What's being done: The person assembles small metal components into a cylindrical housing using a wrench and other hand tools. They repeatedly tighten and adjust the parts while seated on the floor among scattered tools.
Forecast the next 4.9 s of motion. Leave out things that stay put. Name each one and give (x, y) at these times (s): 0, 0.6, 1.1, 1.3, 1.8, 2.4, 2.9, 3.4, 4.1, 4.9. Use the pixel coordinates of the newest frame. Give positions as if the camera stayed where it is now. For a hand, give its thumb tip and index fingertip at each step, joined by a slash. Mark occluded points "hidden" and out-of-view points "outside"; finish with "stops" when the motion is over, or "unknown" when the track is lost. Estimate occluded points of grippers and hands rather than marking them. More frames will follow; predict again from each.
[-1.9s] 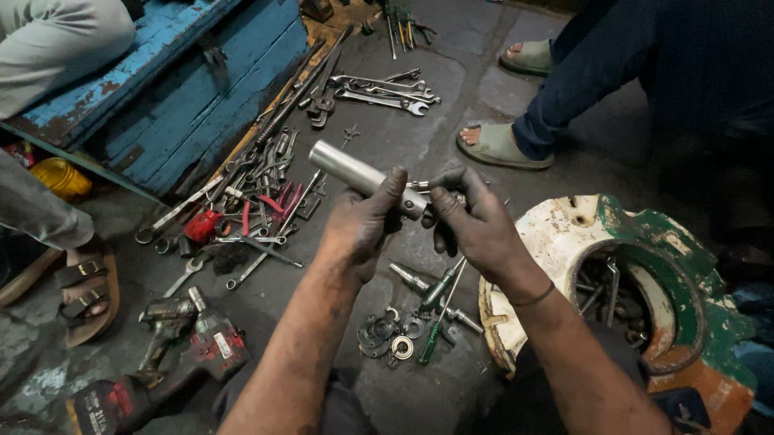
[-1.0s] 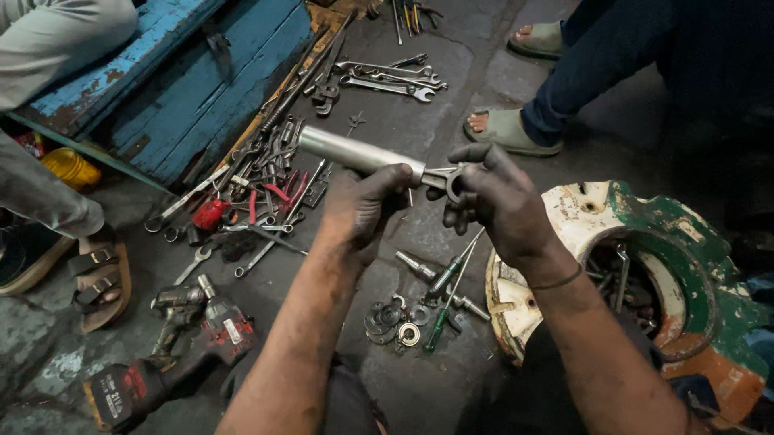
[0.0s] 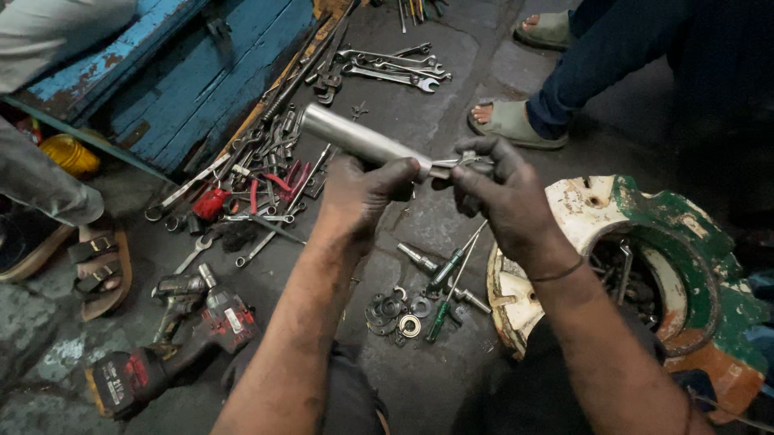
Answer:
silver cylindrical piston with forked connecting rod: (375, 145) (371, 150) (359, 149) (359, 146) (346, 146) (354, 139) (343, 147) (338, 147) (357, 145) (364, 141)
left hand: (412, 165)/(410, 164) (406, 159)/(405, 161) (396, 157)/(395, 162) (395, 156)/(394, 162) (381, 150)/(377, 149) (379, 152)/(371, 152) (374, 142)/(368, 149) (370, 142)/(361, 148) (386, 149)/(378, 154) (392, 144)/(374, 142)
right hand: (452, 177)/(451, 158) (450, 178)/(448, 152) (439, 201)/(454, 153) (452, 183)/(463, 144) (436, 201)/(439, 185) (449, 185)/(447, 179) (458, 181)/(471, 119) (452, 187)/(448, 156) (436, 196)/(451, 137) (437, 206)/(441, 156)

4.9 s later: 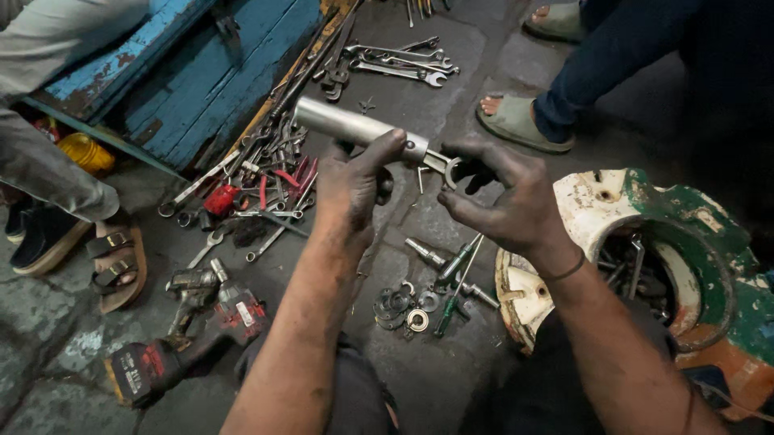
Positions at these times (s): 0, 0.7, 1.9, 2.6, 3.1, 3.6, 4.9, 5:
silver cylindrical piston with forked connecting rod: (373, 134) (381, 138) (380, 140) (378, 139) (363, 141) (379, 139) (395, 142) (426, 170)
left hand: (400, 137)/(382, 135) (390, 126)/(396, 142) (384, 123)/(389, 139) (384, 124)/(401, 145) (382, 134)/(389, 140) (403, 149)/(400, 143) (419, 152)/(396, 160) (444, 185)/(416, 170)
right hand: (444, 198)/(448, 148) (460, 186)/(460, 131) (471, 171)/(467, 152) (472, 176)/(470, 154) (517, 134)/(539, 86) (452, 180)/(466, 131) (447, 176)/(440, 157) (445, 177)/(437, 162)

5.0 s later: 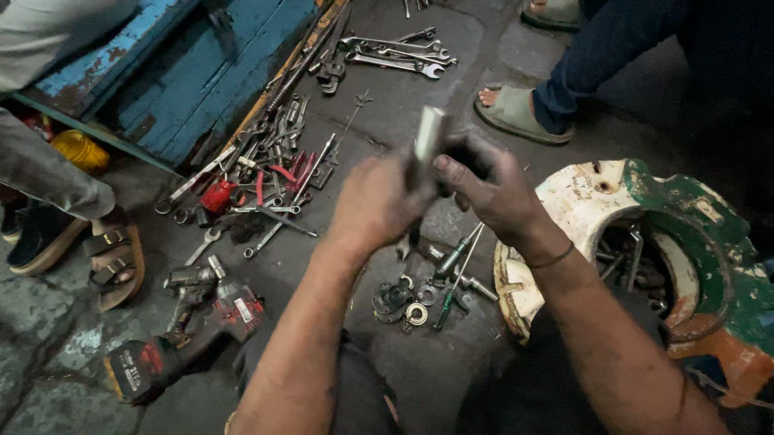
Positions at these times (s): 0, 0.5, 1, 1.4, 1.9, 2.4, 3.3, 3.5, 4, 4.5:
silver cylindrical piston with forked connecting rod: (422, 163) (513, 121) (496, 123) (491, 122) (490, 123) (480, 126) (468, 122) (469, 124) (398, 114) (461, 137)
left hand: (440, 179)/(412, 164) (459, 172)/(447, 159) (417, 134)/(420, 145) (422, 142)/(425, 159) (422, 141)/(422, 160) (416, 142)/(416, 162) (440, 148)/(426, 134) (430, 150)/(421, 148) (359, 131)/(369, 151) (374, 135)/(407, 166)
right hand: (441, 170)/(433, 155) (566, 89)/(534, 94) (537, 105)/(529, 97) (531, 105)/(518, 98) (528, 107)/(522, 95) (516, 116)/(509, 104) (530, 102)/(508, 82) (543, 99)/(516, 74) (569, 88)/(538, 86) (483, 130)/(457, 137)

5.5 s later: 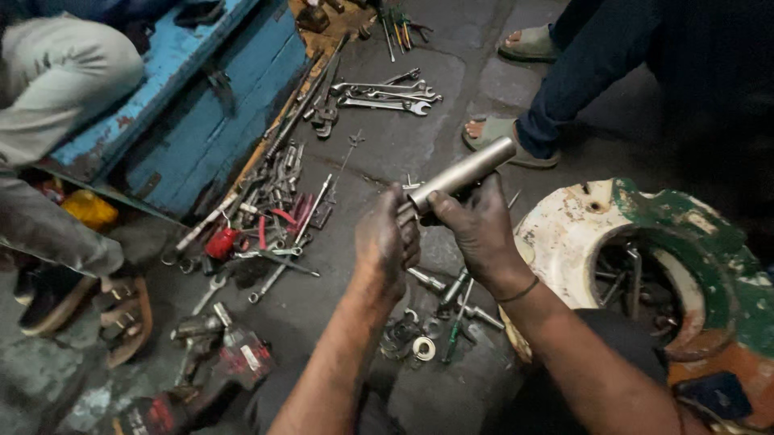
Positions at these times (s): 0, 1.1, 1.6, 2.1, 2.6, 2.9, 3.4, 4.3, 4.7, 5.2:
silver cylindrical piston with forked connecting rod: (452, 180) (465, 176) (470, 173) (470, 170) (471, 171) (456, 170) (456, 172) (463, 171) stops
left hand: (394, 186)/(406, 214) (403, 187)/(414, 212) (406, 187)/(418, 210) (400, 180)/(416, 204) (397, 176)/(426, 194) (379, 175)/(397, 212) (385, 181)/(400, 208) (421, 194)/(414, 192) (432, 198)/(429, 193) (431, 194)/(423, 189)
right hand: (435, 196)/(454, 170) (443, 192)/(463, 170) (457, 176)/(463, 166) (468, 167)/(474, 152) (489, 155)/(483, 152) (491, 153)/(478, 152) (492, 154)/(477, 150) (489, 160)/(481, 157) (498, 154)/(489, 145) (501, 156)/(492, 146)

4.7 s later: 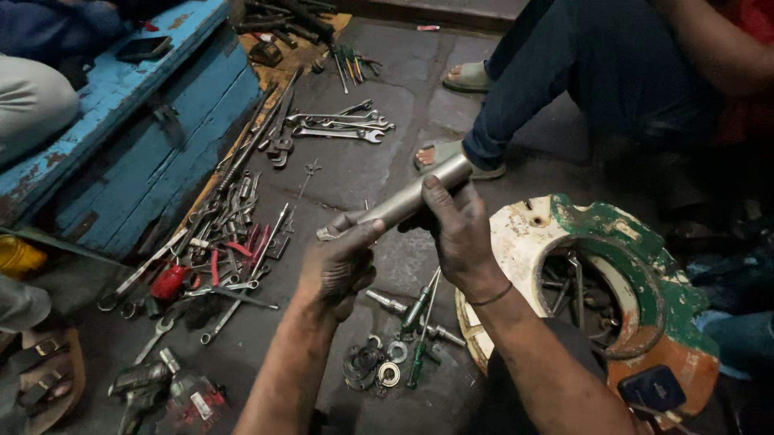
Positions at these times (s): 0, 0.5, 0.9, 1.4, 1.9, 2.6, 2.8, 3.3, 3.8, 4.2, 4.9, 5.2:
silver cylindrical piston with forked connecting rod: (406, 201) (408, 199) (411, 199) (414, 210) (416, 212) (420, 215) (409, 204) (409, 200) (420, 198) (414, 203) (422, 213) (418, 206)
left hand: (376, 224)/(375, 219) (376, 221)/(369, 216) (373, 231)/(369, 224) (384, 242)/(384, 239) (389, 245)/(390, 244) (391, 246)/(394, 248) (381, 234)/(385, 240) (379, 230)/(388, 241) (386, 232)/(396, 246) (376, 226)/(387, 240) (383, 232)/(402, 252) (387, 233)/(405, 248)
right hand: (432, 182)/(426, 173) (435, 183)/(427, 174) (436, 182)/(430, 174) (428, 191)/(427, 183) (429, 187)/(423, 177) (430, 183)/(417, 174) (437, 185)/(427, 176) (436, 184)/(428, 176) (439, 179)/(426, 175) (438, 176)/(424, 173) (441, 170)/(418, 172) (437, 171)/(408, 172)

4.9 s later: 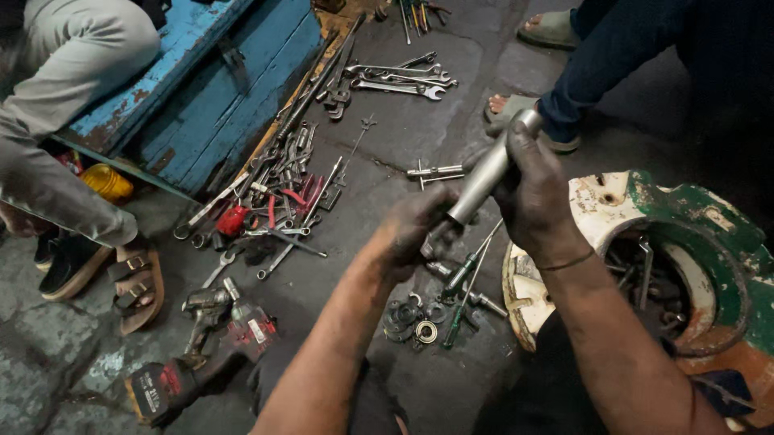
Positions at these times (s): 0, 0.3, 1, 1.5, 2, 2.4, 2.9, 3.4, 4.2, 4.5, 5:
silver cylindrical piston with forked connecting rod: (489, 173) (486, 164) (385, 155) (396, 162) (388, 160) (377, 159) (368, 168) (378, 166) (384, 171) stops
left hand: (444, 190)/(461, 212) (449, 190)/(466, 208) (366, 146)/(391, 149) (378, 144)/(402, 155) (349, 137)/(391, 146) (337, 141)/(379, 150) (333, 135)/(375, 167) (341, 137)/(385, 168) (366, 148)/(388, 164) stops
right hand: (519, 125)/(491, 126) (515, 126)/(479, 126) (465, 158)/(466, 139) (483, 151)/(475, 132) (476, 156)/(472, 132) (448, 195)/(457, 143) (436, 220)/(450, 175) (435, 217)/(442, 169) (436, 212)/(440, 154) (435, 214)/(437, 159) (433, 217)/(454, 178)

